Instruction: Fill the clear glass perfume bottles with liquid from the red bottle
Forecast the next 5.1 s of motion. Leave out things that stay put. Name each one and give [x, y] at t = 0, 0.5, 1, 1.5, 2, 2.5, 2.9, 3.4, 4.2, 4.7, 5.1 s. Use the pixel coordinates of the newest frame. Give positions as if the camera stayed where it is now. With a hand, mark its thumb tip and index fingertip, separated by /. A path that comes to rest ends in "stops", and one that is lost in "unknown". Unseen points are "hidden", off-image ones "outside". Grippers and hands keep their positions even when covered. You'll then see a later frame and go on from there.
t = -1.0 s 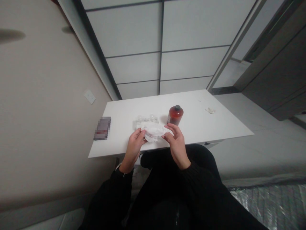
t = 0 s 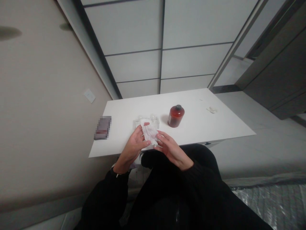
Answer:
white tissue: [150, 134] [151, 110] [148, 98] [149, 107] [149, 106] [148, 107] [149, 110] [149, 110] [152, 102] [151, 101] [151, 106]
left hand: [152, 141]/[148, 124] [148, 117]/[150, 101] unknown
right hand: [156, 134]/[155, 131] [154, 113]/[156, 102] [153, 99]/[150, 95] [150, 105]/[148, 106] [153, 103]/[153, 105] [153, 106]/[151, 108] [150, 109]/[146, 108] [151, 107]/[146, 107] [151, 98]/[152, 101] [151, 97]/[152, 99] [152, 97]/[150, 97]

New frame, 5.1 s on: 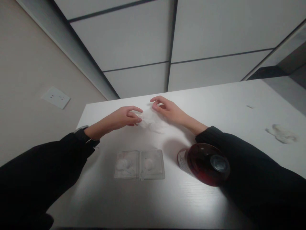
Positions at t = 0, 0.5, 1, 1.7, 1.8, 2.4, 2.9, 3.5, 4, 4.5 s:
white tissue: [151, 121] [154, 123] [151, 127] stops
red bottle: [204, 164] [204, 164] [204, 164] [182, 163] [182, 163] [183, 163] [188, 164] [193, 165] stops
black bottle cap: [219, 164] [219, 164] [219, 164] [219, 164] [219, 164] [219, 164] [219, 164] [205, 174] [194, 160] [200, 132]
left hand: [142, 121]/[142, 114] [143, 127]/[148, 121] [143, 147]/[147, 133] [149, 172]/[151, 146] [150, 177]/[152, 146] [133, 153]/[141, 132] [154, 128]/[162, 119] [208, 189]/[232, 191] [203, 182]/[207, 163] [223, 154]/[206, 138]
right hand: [152, 107]/[150, 103] [157, 115]/[155, 114] [250, 168]/[202, 127] [172, 185]/[179, 143] [172, 185]/[178, 143] [174, 186]/[179, 144] [178, 189]/[180, 147] [180, 187]/[183, 144] [180, 186]/[183, 145] [184, 191]/[185, 145]

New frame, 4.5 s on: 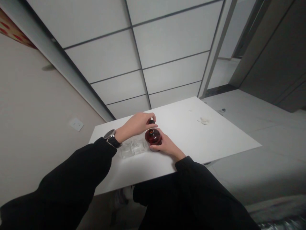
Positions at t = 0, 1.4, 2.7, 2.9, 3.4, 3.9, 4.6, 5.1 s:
black bottle cap: [151, 121] hidden [151, 133] stops
left hand: [157, 126]/[153, 123] [136, 151]/[137, 136] [139, 158]/[139, 144] [139, 157]/[139, 144] [138, 155]/[139, 145] [137, 155]/[138, 144] [137, 155]/[138, 145] [137, 157]/[137, 139]
right hand: [150, 148]/[150, 131] [151, 150]/[153, 131] [137, 159]/[142, 144] [137, 158]/[141, 144] [135, 148]/[138, 146] [136, 151]/[140, 138] [136, 153]/[145, 139] [136, 153]/[145, 139]

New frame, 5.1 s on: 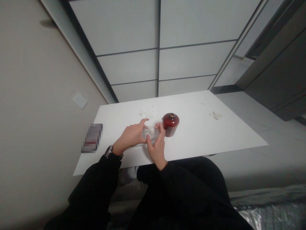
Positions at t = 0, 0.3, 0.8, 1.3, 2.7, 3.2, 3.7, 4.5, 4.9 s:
white spray pump: [151, 130] [151, 129] [151, 129] [150, 130] [148, 119] [140, 111] [145, 107] [142, 107] [142, 107]
left hand: [148, 139]/[149, 122] [148, 139]/[148, 119] [148, 139]/[149, 118] [148, 139]/[148, 118] [150, 123]/[151, 112] [139, 107]/[138, 104] [142, 103]/[141, 103] [94, 135]/[96, 125] [130, 144]/[129, 129]
right hand: [148, 136]/[159, 123] [148, 136]/[159, 123] [149, 136]/[152, 127] [149, 136]/[153, 127] [150, 135]/[154, 124] [150, 135]/[153, 124] stops

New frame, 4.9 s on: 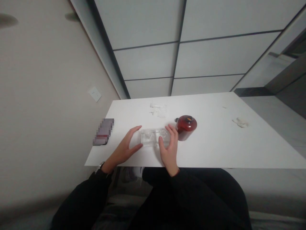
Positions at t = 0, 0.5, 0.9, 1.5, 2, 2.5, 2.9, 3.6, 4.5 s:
white spray pump: [147, 134] [147, 133] [146, 132] [147, 131] [146, 132] [146, 132] [141, 127] [146, 106] [157, 107]
left hand: [141, 143]/[140, 128] [153, 140]/[148, 131] [153, 140]/[146, 129] [153, 140]/[145, 130] [153, 140]/[146, 129] [149, 136]/[147, 124] [144, 130]/[142, 121] [146, 107]/[144, 103] [146, 113]/[146, 110]

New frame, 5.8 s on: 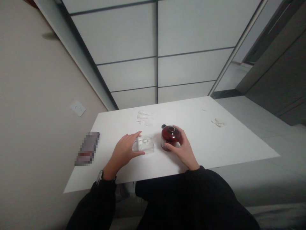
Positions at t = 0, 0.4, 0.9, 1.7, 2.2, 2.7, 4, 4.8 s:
red bottle: [170, 137] [164, 139] [165, 140] [161, 139] stops
clear glass perfume bottle: [146, 145] [145, 143] [144, 137] [144, 136] [144, 135] stops
left hand: [143, 151]/[140, 133] [145, 151]/[143, 136] [147, 145]/[143, 128] [146, 143]/[139, 128] [146, 142]/[142, 127] [150, 143]/[148, 128] [152, 142]/[155, 126] [151, 141]/[155, 126]
right hand: [164, 143]/[172, 127] [158, 149]/[164, 130] [159, 149]/[167, 132] [155, 151]/[162, 134] stops

